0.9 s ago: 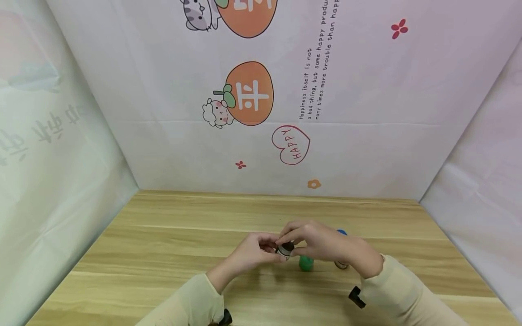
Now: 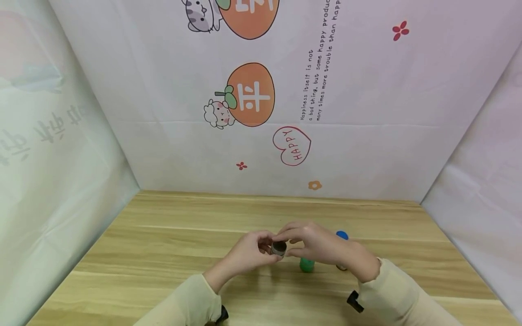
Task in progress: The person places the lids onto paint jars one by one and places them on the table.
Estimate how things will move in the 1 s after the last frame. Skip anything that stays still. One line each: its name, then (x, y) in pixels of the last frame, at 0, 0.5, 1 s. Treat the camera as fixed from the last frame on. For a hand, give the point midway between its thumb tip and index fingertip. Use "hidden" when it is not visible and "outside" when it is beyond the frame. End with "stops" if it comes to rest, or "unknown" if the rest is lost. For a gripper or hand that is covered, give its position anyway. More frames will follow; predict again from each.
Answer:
small paint jar with brown lid: (277, 249) (268, 252) (264, 261)
left hand: (286, 251) (278, 256) (272, 263)
right hand: (284, 249) (298, 246) (314, 243)

